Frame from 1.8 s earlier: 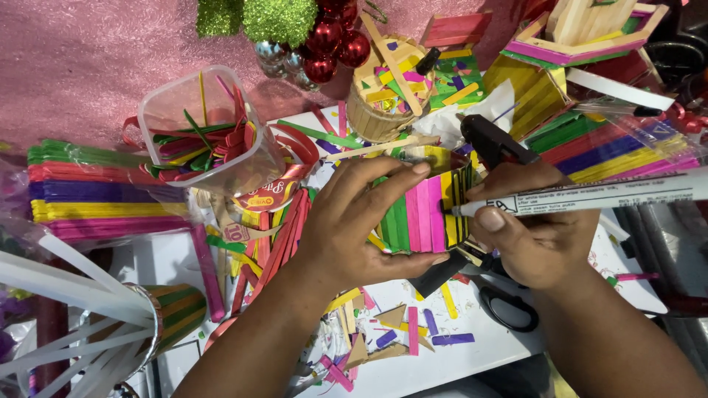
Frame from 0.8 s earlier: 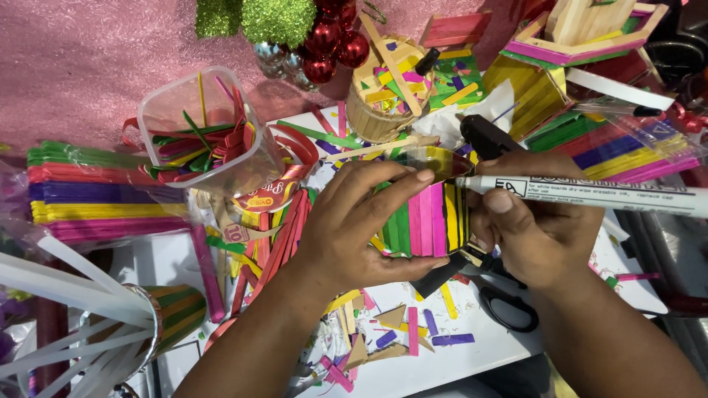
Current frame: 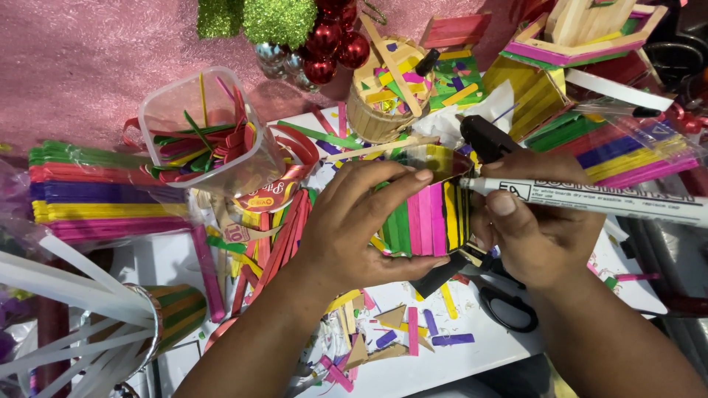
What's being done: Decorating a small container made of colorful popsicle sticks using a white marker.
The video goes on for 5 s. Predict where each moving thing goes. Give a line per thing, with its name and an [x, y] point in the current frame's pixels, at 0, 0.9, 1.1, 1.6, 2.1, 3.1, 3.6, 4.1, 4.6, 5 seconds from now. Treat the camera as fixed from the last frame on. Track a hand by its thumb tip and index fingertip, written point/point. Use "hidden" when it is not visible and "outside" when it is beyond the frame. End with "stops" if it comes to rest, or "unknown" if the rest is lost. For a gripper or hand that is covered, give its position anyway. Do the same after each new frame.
white board marker: [586, 199] [585, 200] [580, 202] [587, 194] [591, 193] [589, 197] [587, 197] [587, 202] [587, 208] [584, 217]
left hand: [452, 252]/[423, 175] [452, 253]/[425, 176] [452, 253]/[425, 177] [448, 251]/[420, 174] [450, 252]/[421, 176] [450, 253]/[423, 176] [449, 253]/[420, 173] [449, 255]/[420, 173] [447, 257]/[417, 171] [442, 255]/[410, 166]
right hand: [502, 193]/[500, 176] [497, 196]/[498, 177] [497, 197]/[496, 178] [502, 191]/[496, 177] [503, 191]/[499, 175] [505, 195]/[499, 183] [498, 203]/[491, 193] [496, 209]/[492, 203] [490, 222]/[489, 214] [489, 236]/[485, 223]

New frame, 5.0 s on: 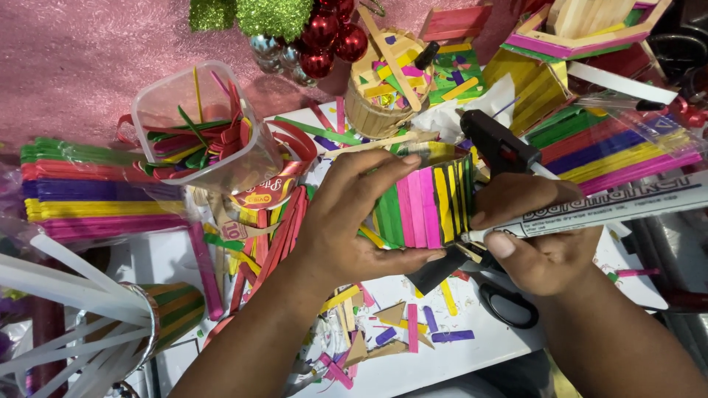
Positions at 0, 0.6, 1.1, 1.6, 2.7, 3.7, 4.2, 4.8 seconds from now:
white board marker: [586, 213] [586, 207] [583, 213] [583, 206] [586, 194] [585, 200] [583, 201] [589, 191]
left hand: [441, 252]/[410, 161] [443, 253]/[410, 162] [443, 252]/[410, 162] [443, 249]/[411, 158] [447, 249]/[415, 163] [446, 247]/[416, 162] [446, 246]/[415, 161] [451, 253]/[426, 169]
right hand: [489, 233]/[485, 219] [487, 226]/[485, 212] [484, 234]/[478, 221] [482, 230]/[478, 217] [494, 205]/[491, 194] [477, 224]/[478, 212] [475, 231]/[472, 219] [494, 201]/[496, 191]

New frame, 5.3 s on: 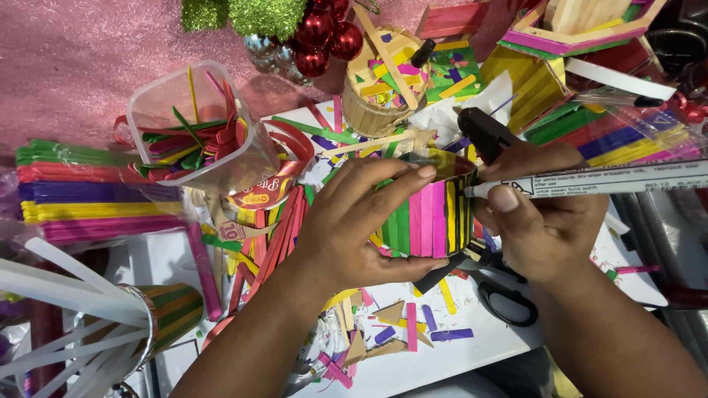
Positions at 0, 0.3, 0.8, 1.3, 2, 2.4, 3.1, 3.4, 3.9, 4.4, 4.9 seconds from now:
white board marker: [591, 182] [591, 184] [586, 189] [592, 185] [590, 188] [587, 194] [584, 202] [581, 206] [592, 202] [606, 208] [607, 225]
left hand: [451, 256]/[426, 173] [452, 258]/[429, 175] [452, 257]/[431, 175] [451, 258]/[429, 175] [449, 259]/[423, 174] [450, 259]/[421, 171] [446, 254]/[416, 165] [443, 252]/[413, 164] [444, 257]/[414, 166] [440, 258]/[408, 169] [417, 259]/[388, 171]
right hand: [501, 187]/[496, 177] [503, 186]/[500, 172] [499, 190]/[496, 174] [506, 186]/[501, 172] [500, 195]/[496, 185] [487, 206]/[491, 203] [477, 228]/[478, 218] [476, 236]/[475, 226] [491, 223]/[493, 213] [512, 226]/[515, 214] [538, 193]/[542, 161]

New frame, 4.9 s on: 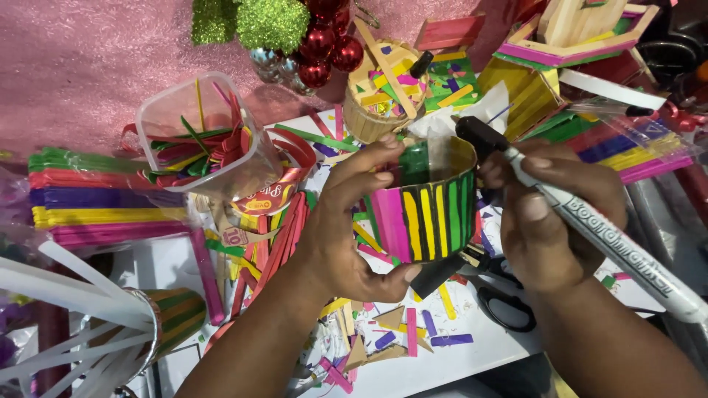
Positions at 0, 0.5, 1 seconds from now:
colorful striped popsicle stick container: [421, 203] [415, 203] [407, 201]
white board marker: [597, 230] [566, 229] [581, 225]
left hand: [416, 263]/[387, 178] [435, 261]/[391, 166] [439, 253]/[398, 169]
right hand: [531, 199]/[535, 169] [516, 190]/[515, 161] [529, 195]/[521, 158]

